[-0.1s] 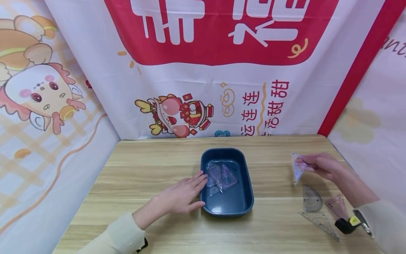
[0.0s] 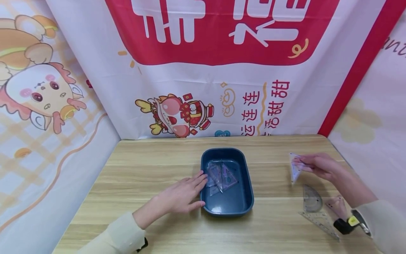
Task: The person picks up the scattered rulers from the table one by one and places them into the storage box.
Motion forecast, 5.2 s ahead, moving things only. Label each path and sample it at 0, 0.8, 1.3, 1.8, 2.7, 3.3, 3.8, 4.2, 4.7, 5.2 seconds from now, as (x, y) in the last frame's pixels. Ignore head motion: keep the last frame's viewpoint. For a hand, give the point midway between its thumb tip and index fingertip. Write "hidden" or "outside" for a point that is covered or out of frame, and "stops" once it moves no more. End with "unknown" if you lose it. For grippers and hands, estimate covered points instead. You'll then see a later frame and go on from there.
small purple triangle ruler: (296, 167) (274, 167) (255, 167) (237, 168) (230, 173) stops
right hand: (294, 158) (270, 157) (252, 156) (234, 158) (224, 161) (235, 156) (256, 160) (275, 170) (298, 179) (306, 195)

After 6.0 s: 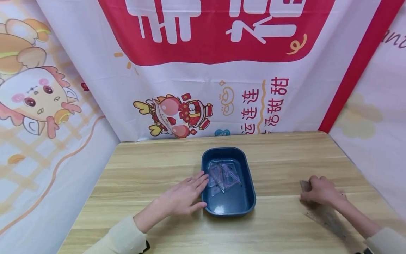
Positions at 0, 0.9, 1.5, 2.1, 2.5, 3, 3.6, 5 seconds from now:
clear gray protractor: (307, 192) (302, 181) (295, 177) (283, 174) (268, 173) (255, 174) (244, 180) (240, 186)
right hand: (302, 190) (293, 177) (291, 174) (278, 170) (265, 168) (250, 167) (235, 173) (246, 164)

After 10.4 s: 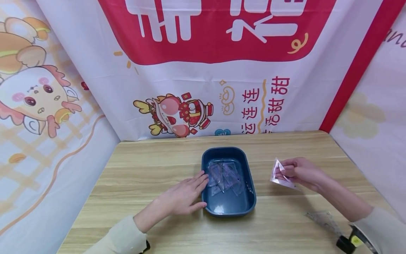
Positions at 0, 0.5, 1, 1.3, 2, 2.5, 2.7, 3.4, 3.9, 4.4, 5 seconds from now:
pink triangle ruler: (280, 176) (265, 175) (249, 177) (240, 180) (233, 187) (234, 195) stops
right hand: (274, 169) (258, 169) (242, 170) (232, 174) (225, 182) (233, 176) (243, 174) (276, 186) (299, 200) (316, 214) (319, 218)

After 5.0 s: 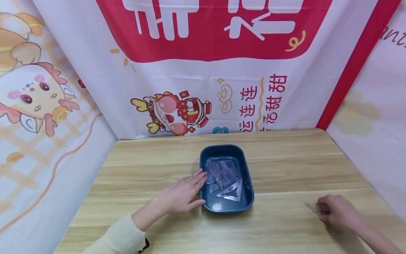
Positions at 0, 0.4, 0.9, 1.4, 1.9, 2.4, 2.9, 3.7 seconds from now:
long clear triangle ruler: (320, 212) (317, 210) (309, 198) (296, 187) (285, 182) (274, 178) (264, 177) (240, 178)
right hand: (315, 214) (313, 208) (304, 193) (291, 182) (279, 178) (269, 172) (256, 169) (229, 173)

